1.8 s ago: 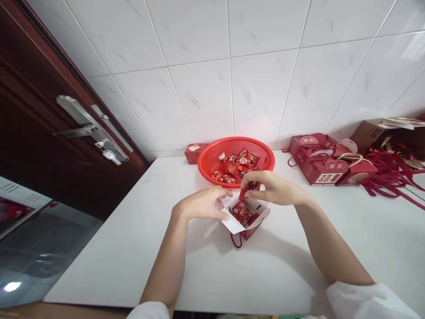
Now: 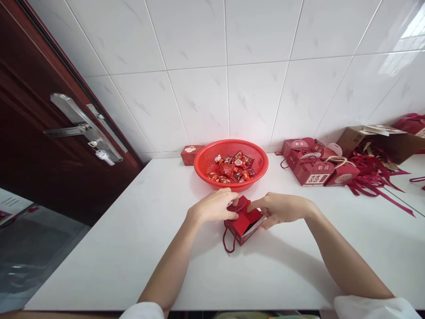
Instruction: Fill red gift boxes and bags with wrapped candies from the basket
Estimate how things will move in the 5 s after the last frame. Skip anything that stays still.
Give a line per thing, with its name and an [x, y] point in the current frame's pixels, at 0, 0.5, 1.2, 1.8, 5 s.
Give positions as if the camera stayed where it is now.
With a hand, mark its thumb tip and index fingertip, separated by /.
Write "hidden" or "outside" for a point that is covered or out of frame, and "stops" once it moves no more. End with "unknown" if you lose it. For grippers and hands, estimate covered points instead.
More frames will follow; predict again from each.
red gift box with round gold emblem: [244, 222] [245, 221] [245, 217] [254, 216] [353, 185]
left hand: [238, 218]/[233, 210] [245, 225]/[238, 216] [241, 220]/[244, 202] [257, 209]/[261, 179] unknown
right hand: [256, 235]/[252, 221] [249, 216]/[251, 211] [262, 195]/[262, 199] [248, 197]/[249, 198] [304, 188]/[303, 192]

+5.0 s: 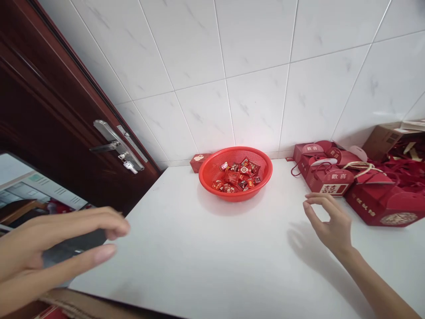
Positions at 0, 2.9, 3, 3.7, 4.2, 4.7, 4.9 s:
red double-happiness gift box with cord handles: hidden hidden hidden hidden [207, 208] [236, 222] [233, 222]
right hand: [307, 200]/[307, 204] [286, 212]/[287, 216] [286, 212]/[287, 217] [285, 211]/[287, 218] [271, 212]/[273, 218] [245, 228]/[239, 220] [240, 225]/[238, 225]

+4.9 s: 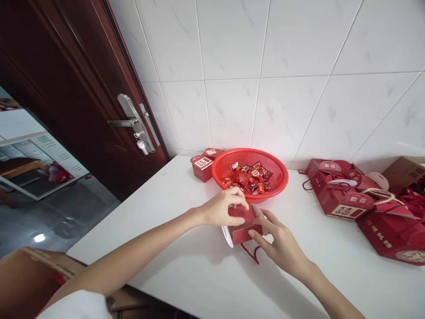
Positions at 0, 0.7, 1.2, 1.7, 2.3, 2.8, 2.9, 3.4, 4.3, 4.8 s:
red double-happiness gift box with cord handles: [242, 225] [236, 229] [234, 231] [242, 226] stops
handful of red wrapped candies: hidden hidden hidden hidden hidden hidden hidden [255, 165] [261, 163] [268, 164]
left hand: [243, 220]/[247, 213] [222, 198]/[229, 200] [215, 242]/[227, 204] [230, 237]/[235, 197] [235, 184]/[236, 180] [239, 195]/[242, 189] [238, 192]/[241, 187] [254, 168]/[252, 165] [242, 178]/[242, 181] [234, 197]/[235, 193]
right hand: [253, 229]/[249, 229] [251, 236]/[250, 212] [251, 240]/[250, 210] [264, 225]/[264, 205] [275, 176]/[284, 180] [259, 157]/[262, 164] [260, 159]/[262, 165] [251, 169]/[253, 168] [259, 164]/[263, 166] [267, 159]/[269, 162]

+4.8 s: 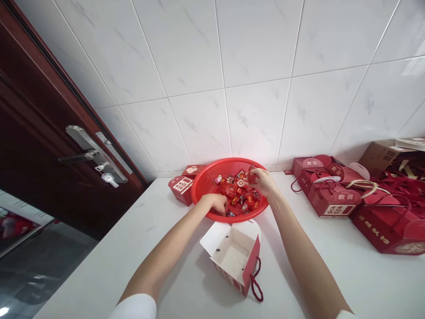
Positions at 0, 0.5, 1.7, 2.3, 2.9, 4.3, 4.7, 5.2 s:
left hand: [222, 219]/[223, 213] [236, 219]/[238, 215] [249, 195]/[251, 189] [235, 191]/[239, 189] [236, 189]/[241, 187] [234, 189]/[239, 182] [236, 194]/[236, 190] [249, 173]/[244, 169]

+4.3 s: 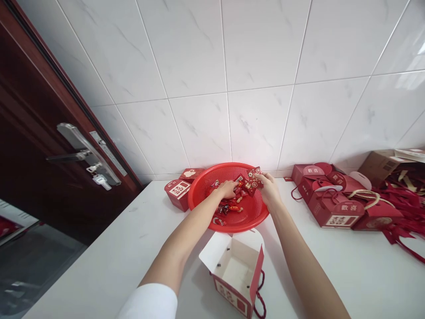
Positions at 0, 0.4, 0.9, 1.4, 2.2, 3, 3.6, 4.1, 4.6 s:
red double-happiness gift box with cord handles: [237, 272] [237, 272] [237, 272] [237, 272] [237, 272] [237, 272] [244, 291] [242, 302] [238, 306]
handful of red wrapped candies: [252, 180] [253, 179] [249, 180] [252, 179] [253, 179] [251, 176] [250, 213] [242, 281] [240, 303]
left hand: [233, 195]/[239, 188] [235, 200]/[235, 197] [250, 179]/[244, 175] [250, 173]/[247, 182] [227, 192]/[228, 186] [238, 175]/[240, 171] [229, 254]/[225, 254] outside/[237, 275] outside/[233, 265]
right hand: [254, 174]/[258, 175] [253, 175]/[257, 175] [250, 177]/[255, 176] [247, 180]/[252, 174] [251, 179]/[255, 173] [250, 177]/[254, 172] [246, 222]/[245, 207] [236, 265]/[234, 263] [257, 268]/[259, 261]

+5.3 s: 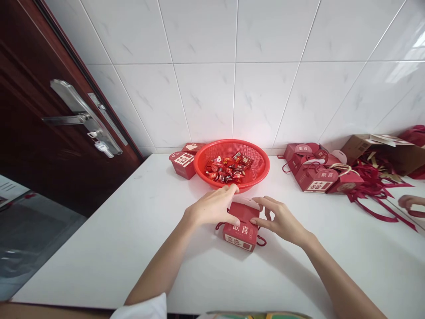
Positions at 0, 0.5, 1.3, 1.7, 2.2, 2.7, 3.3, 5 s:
red double-happiness gift box with cord handles: [241, 228] [242, 228] [250, 227] [261, 220] [304, 206] [327, 191] [323, 191] [350, 196]
left hand: [239, 226]/[238, 200] [239, 227]/[237, 214] [250, 224]/[250, 206] [264, 208]/[268, 187] [247, 189]/[249, 171] [235, 178]/[235, 170] [232, 177]/[232, 170] [198, 129]/[198, 126]
right hand: [250, 218]/[248, 203] [258, 221]/[263, 229] [272, 205]/[266, 201] [257, 201]/[260, 202] [328, 177]/[328, 180] [335, 173]/[336, 175] [333, 173]/[333, 175] [307, 186]/[305, 186]

